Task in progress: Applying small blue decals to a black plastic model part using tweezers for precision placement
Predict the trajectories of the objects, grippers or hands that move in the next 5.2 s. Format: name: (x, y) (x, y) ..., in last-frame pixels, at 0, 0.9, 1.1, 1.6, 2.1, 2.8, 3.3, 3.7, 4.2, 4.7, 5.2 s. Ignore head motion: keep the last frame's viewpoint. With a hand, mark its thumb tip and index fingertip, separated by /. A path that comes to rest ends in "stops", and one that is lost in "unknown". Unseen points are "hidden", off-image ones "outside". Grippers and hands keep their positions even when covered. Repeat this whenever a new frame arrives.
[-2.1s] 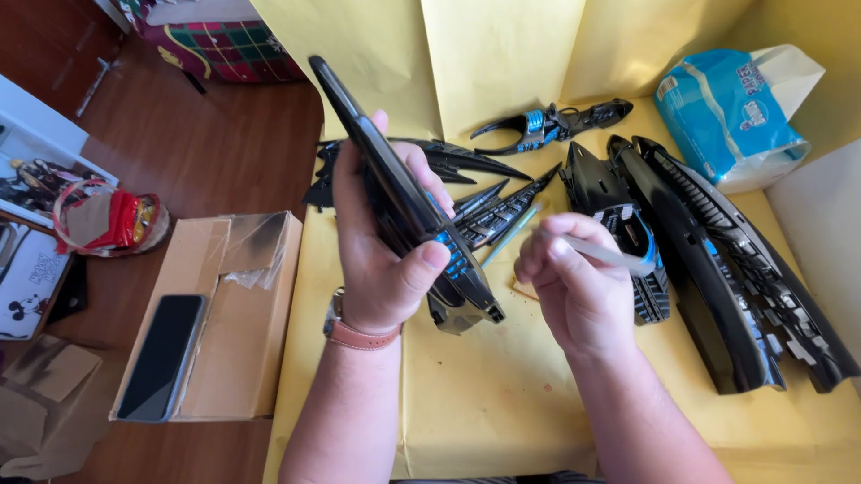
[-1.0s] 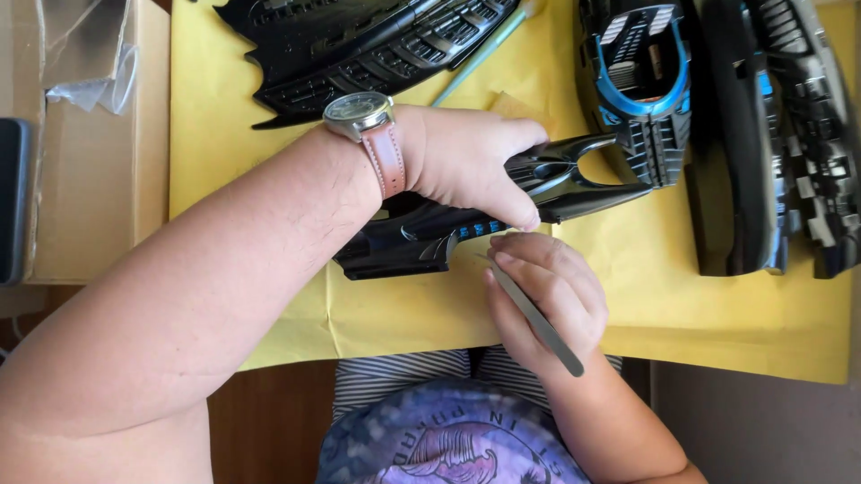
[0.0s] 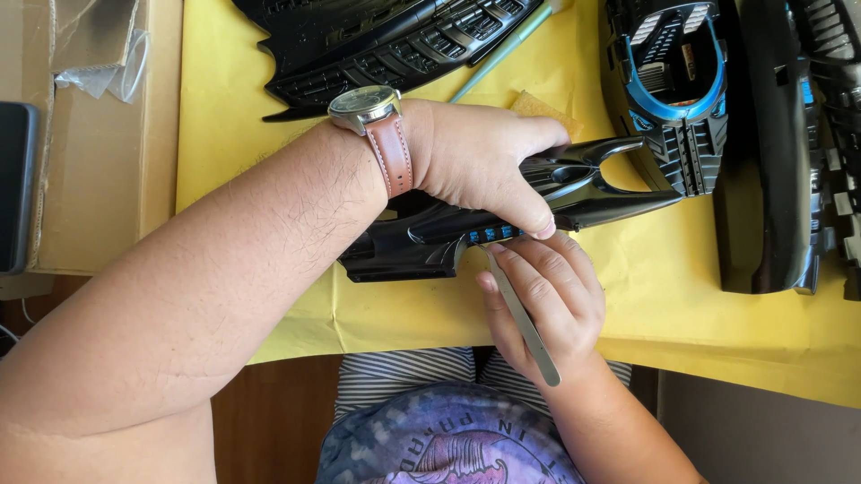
black model body with forked nose: (455, 218) (454, 221) (453, 220) (451, 219) (451, 220) (403, 205) (323, 116) (246, 108) (379, 222) (401, 213) (389, 206)
silver curved tweezers: (521, 316) (522, 318) (525, 316) (522, 315) (521, 317) (683, 284) (532, 179) (445, 118) (616, 197) (656, 236) (702, 282)
left hand: (548, 236)/(563, 162) (548, 240)/(562, 170) (548, 237)/(563, 169) (547, 239)/(560, 174) (544, 240)/(564, 167) (498, 214)/(503, 123) (377, 136)/outside (291, 128)/outside (458, 262)/(482, 131) (504, 249)/(498, 161) (236, 315)/(265, 297)
right hand: (482, 273)/(491, 254) (481, 274)/(489, 258) (481, 272)/(487, 255) (482, 272)/(487, 255) (482, 270)/(485, 256) (661, 284)/(587, 282) (499, 259)/(473, 282) (416, 140)/(393, 144) (609, 216)/(582, 204) (687, 236)/(660, 238) (723, 246)/(679, 269)

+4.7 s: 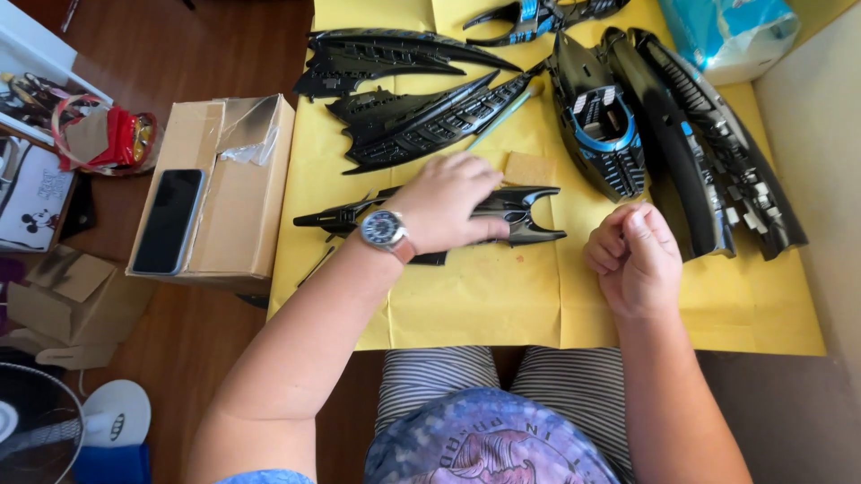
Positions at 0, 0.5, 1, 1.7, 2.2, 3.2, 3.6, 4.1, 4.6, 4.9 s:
black model body with forked nose: (437, 226) (430, 218) (430, 218) (430, 218) (430, 218) (437, 215) (433, 216) (425, 216) stops
silver curved tweezers: (612, 214) (645, 234) (637, 246) (613, 227) (635, 221) (652, 224) (648, 224) (566, 264) (508, 259) (501, 262)
left hand: (511, 228)/(502, 179) (342, 263)/(358, 257) (344, 263)/(355, 259) (566, 246)/(558, 221) (555, 232)/(528, 252) (449, 264)/(438, 202) (435, 273)/(435, 216) (446, 239)/(434, 206) stops
right hand: (634, 214)/(618, 220) (651, 209)/(628, 228) (669, 216)/(637, 226) (639, 217)/(615, 215) (665, 212)/(648, 222) (682, 214)/(652, 212) (670, 215)/(649, 217) (546, 270)/(564, 258) (497, 255)/(501, 249) (491, 257)/(493, 253)

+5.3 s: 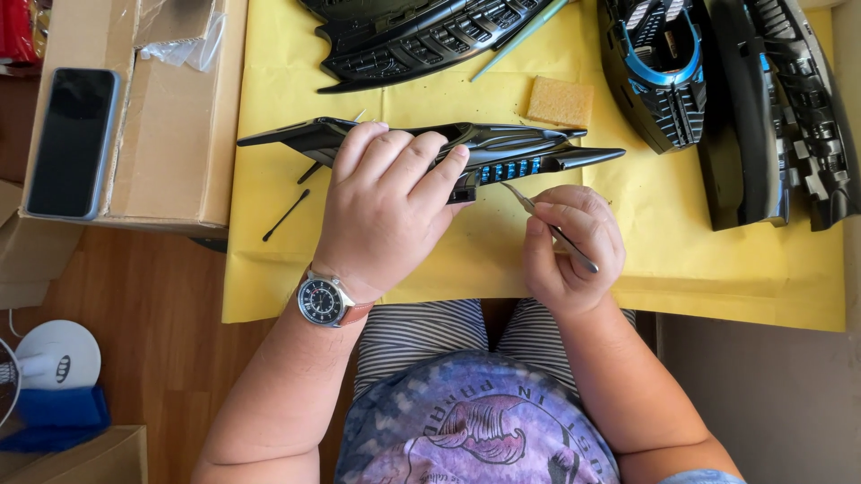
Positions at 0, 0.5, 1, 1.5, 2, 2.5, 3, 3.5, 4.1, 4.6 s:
black model body with forked nose: (437, 151) (441, 153) (438, 169) (446, 187) (439, 168) outside (403, 64) (441, 105) (507, 156) (490, 158)
silver curved tweezers: (552, 227) (571, 214) (639, 53) (638, 22) (704, 142) (669, 118) (602, 74) (620, 107) (640, 142) (479, 118)
left hand: (469, 187)/(461, 154) (460, 193)/(465, 155) (458, 228)/(458, 191) outside (492, 207)/(503, 139) outside (339, 62)/outside (381, 86)/outside (440, 202)/(425, 70) (408, 291)/(455, 159)
right hand: (540, 215)/(543, 212) (567, 223)/(566, 207) (668, 37)/(648, 45) (685, 18)/(651, 1) (729, 145)/(709, 118) (638, 179)/(592, 146) (547, 113)/(543, 25) (527, 156)/(551, 95) (541, 199)/(568, 129) (510, 188)/(471, 174)

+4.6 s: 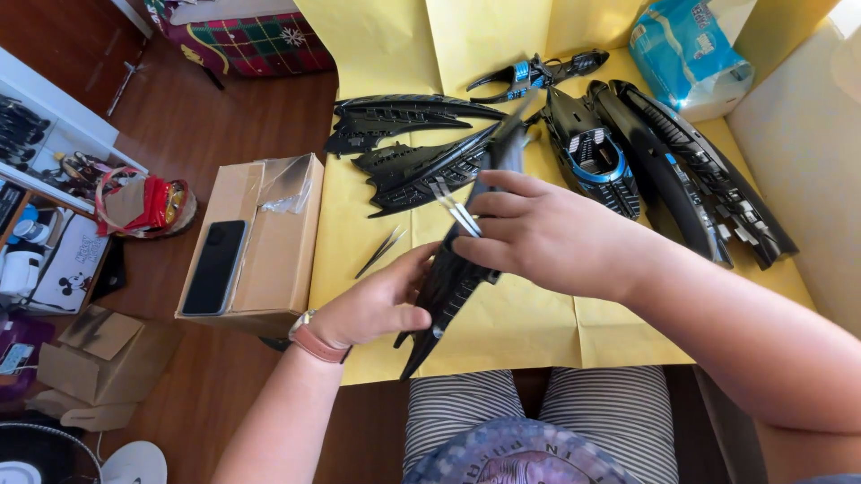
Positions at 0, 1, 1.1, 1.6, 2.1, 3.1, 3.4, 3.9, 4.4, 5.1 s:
black model body with forked nose: (471, 235) (423, 177) (415, 179) (394, 178) (393, 181) (397, 179) (397, 179) (448, 188) (479, 203) (485, 207)
silver curved tweezers: (461, 215) (598, 244) (598, 257) hidden hidden (511, 243) (510, 221) (549, 211) (564, 235) (564, 238)
small tan square sponge pad: (533, 202) (533, 202) (533, 202) (527, 204) (484, 246) (549, 217) stops
left hand: (430, 317)/(457, 243) (415, 236)/(439, 209) (406, 236)/(434, 210) (391, 226)/(417, 202) (392, 226)/(414, 206) (401, 224)/(417, 204) (405, 226)/(419, 207) (454, 237)/(450, 211) (485, 239)/(461, 205) (488, 242)/(464, 204)
right hand: (486, 251)/(462, 246) (643, 238)/(601, 225) (651, 232)/(599, 238) (548, 222)/(536, 187) (501, 265)/(495, 258) (485, 242)/(474, 237) (505, 176)/(490, 176) (582, 203)/(556, 205) (557, 239)/(549, 234) (560, 241)/(553, 232)

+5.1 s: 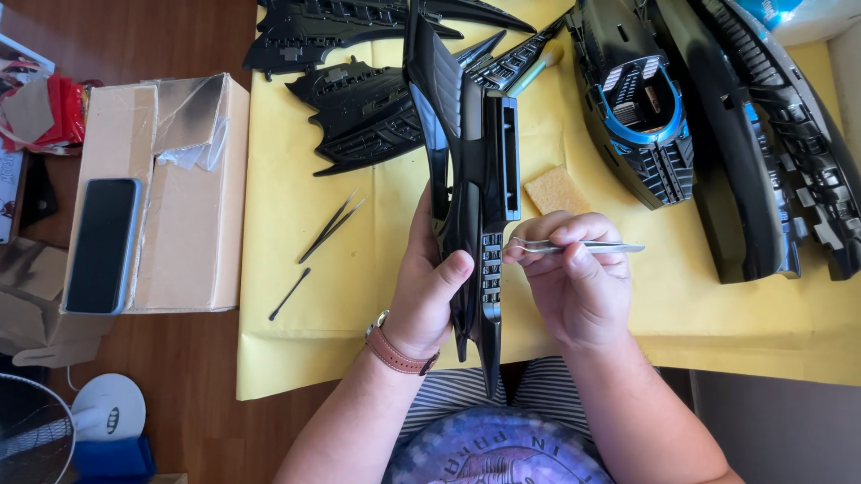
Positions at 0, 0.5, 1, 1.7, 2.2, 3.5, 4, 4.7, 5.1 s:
left hand: (469, 251)/(438, 173) (477, 254)/(433, 168) (489, 257)/(437, 166) (494, 258)/(441, 167) (494, 258)/(441, 164) (472, 247)/(438, 168) (481, 245)/(442, 162) stops
right hand: (572, 252)/(562, 236) (562, 245)/(555, 235) (568, 245)/(556, 241) (567, 242)/(555, 238) (565, 244)/(554, 240) (555, 254)/(563, 236) (540, 261)/(554, 239) (545, 258)/(559, 241) (545, 254)/(561, 237)

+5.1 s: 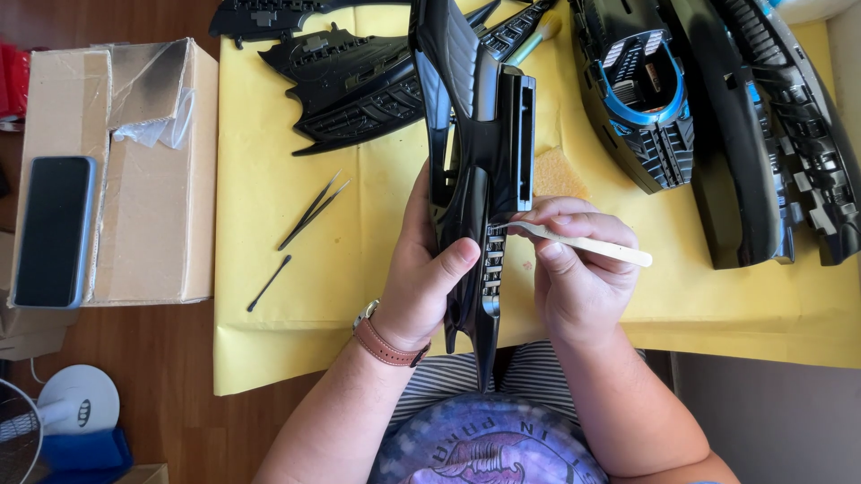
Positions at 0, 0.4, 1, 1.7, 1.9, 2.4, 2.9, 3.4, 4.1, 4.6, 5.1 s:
silver curved tweezers: (573, 242) (573, 241) (574, 240) (591, 259) (591, 261) (589, 254) stops
right hand: (544, 242)/(562, 224) (546, 242)/(563, 225) (547, 240)/(563, 225) (561, 252)/(578, 241) (555, 252)/(572, 241) (560, 248)/(573, 237) (565, 240)/(577, 227) (563, 243)/(574, 230) stops

